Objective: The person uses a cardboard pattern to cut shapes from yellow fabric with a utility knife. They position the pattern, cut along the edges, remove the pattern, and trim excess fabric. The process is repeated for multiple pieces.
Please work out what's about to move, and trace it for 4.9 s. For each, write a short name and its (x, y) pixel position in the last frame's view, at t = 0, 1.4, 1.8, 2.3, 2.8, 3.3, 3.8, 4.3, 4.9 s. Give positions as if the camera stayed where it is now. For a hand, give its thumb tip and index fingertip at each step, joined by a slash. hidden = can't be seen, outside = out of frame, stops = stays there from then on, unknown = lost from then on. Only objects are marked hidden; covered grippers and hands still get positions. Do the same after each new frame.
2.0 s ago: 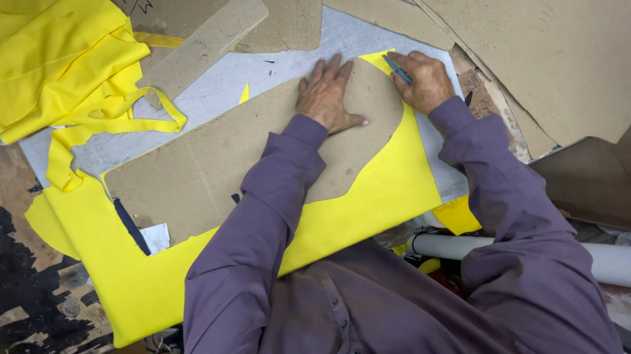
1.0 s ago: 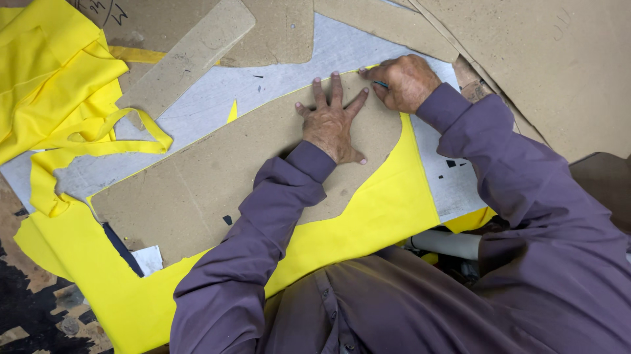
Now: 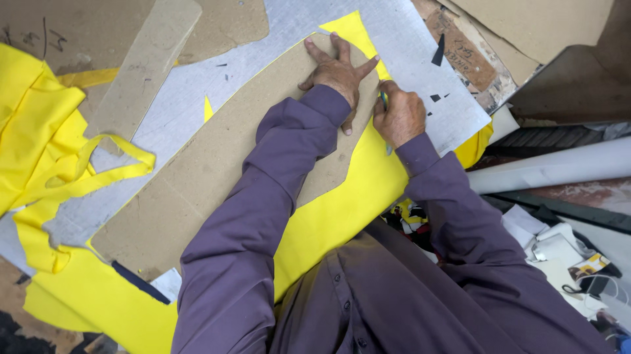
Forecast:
teal utility knife: (384, 100) (351, 202) (353, 205) (354, 272) outside (327, 223) (207, 283) (184, 287) (211, 266)
left hand: (336, 135)/(375, 57) (340, 127)/(372, 54) (343, 127)/(351, 64) outside outside (183, 286)/(167, 274) (164, 281)/(149, 252) (176, 273)/(155, 231) (171, 281)/(151, 234)
right hand: (379, 103)/(380, 87) (345, 203)/(348, 188) (368, 217)/(349, 199) (412, 316)/(353, 291) outside/(395, 336) (335, 230)/(323, 219) (214, 284)/(201, 288) (196, 285)/(179, 288) (224, 270)/(206, 269)

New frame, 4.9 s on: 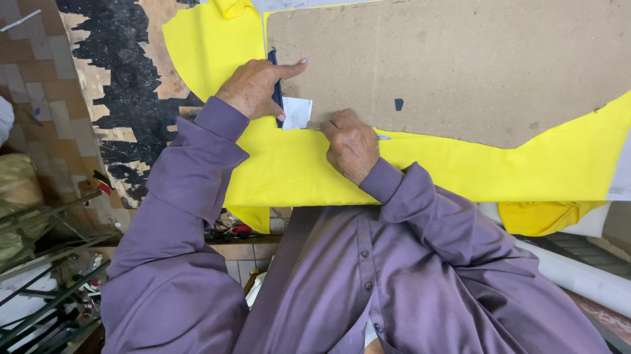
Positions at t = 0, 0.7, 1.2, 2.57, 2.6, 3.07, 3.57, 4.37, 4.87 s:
teal utility knife: (330, 131) (409, 140) (517, 159) outside outside outside outside outside (557, 142)
cardboard sleeve pattern: (444, 69) (444, 69) (444, 69) (442, 61) (442, 61) (469, 74) outside outside outside
yellow fabric piece: (444, 165) (444, 165) (444, 165) (444, 165) (444, 165) (444, 165) (444, 165) (447, 82) (417, 86)
left hand: (279, 117)/(304, 60) (274, 124)/(302, 68) (268, 124)/(294, 69) (276, 52)/(265, 37) (278, 51)/(271, 34) (261, 61)/(264, 42) outside (287, 36)/(284, 20) (281, 100)/(278, 79)
right hand: (337, 144)/(325, 129) (416, 154)/(406, 136) (521, 169)/(511, 154) (601, 65)/outside (605, 62)/outside outside outside outside (527, 143)/(535, 137)

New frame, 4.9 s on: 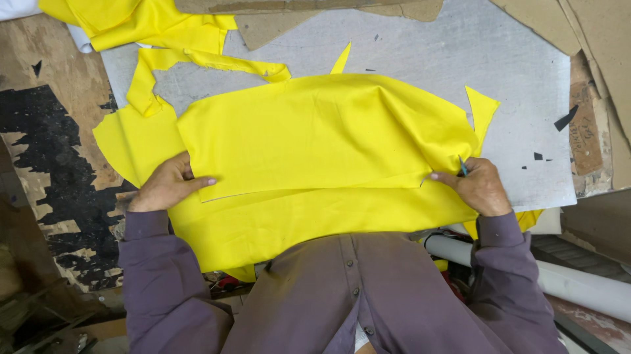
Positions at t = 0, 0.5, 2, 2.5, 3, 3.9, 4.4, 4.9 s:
teal utility knife: (463, 168) (475, 158) (515, 141) (503, 151) (518, 156) (541, 122) (517, 122) hidden
yellow fabric piece: (325, 143) (328, 151) (334, 134) (340, 130) (340, 133) (338, 132) (335, 133) (386, 121)
left hand: (210, 173)/(206, 154) (201, 198)/(200, 191) (403, 142)/(416, 133) (466, 157)/(475, 135) (483, 162)/(477, 130) (483, 163)/(480, 128) (471, 170)/(483, 124) (288, 175)/(261, 143)
right hand: (438, 173)/(447, 166) (457, 164)/(454, 158) (500, 149)/(502, 135) (489, 158)/(497, 148) (508, 163)/(517, 145) (491, 154)/(480, 147) (503, 131)/(525, 106) unknown

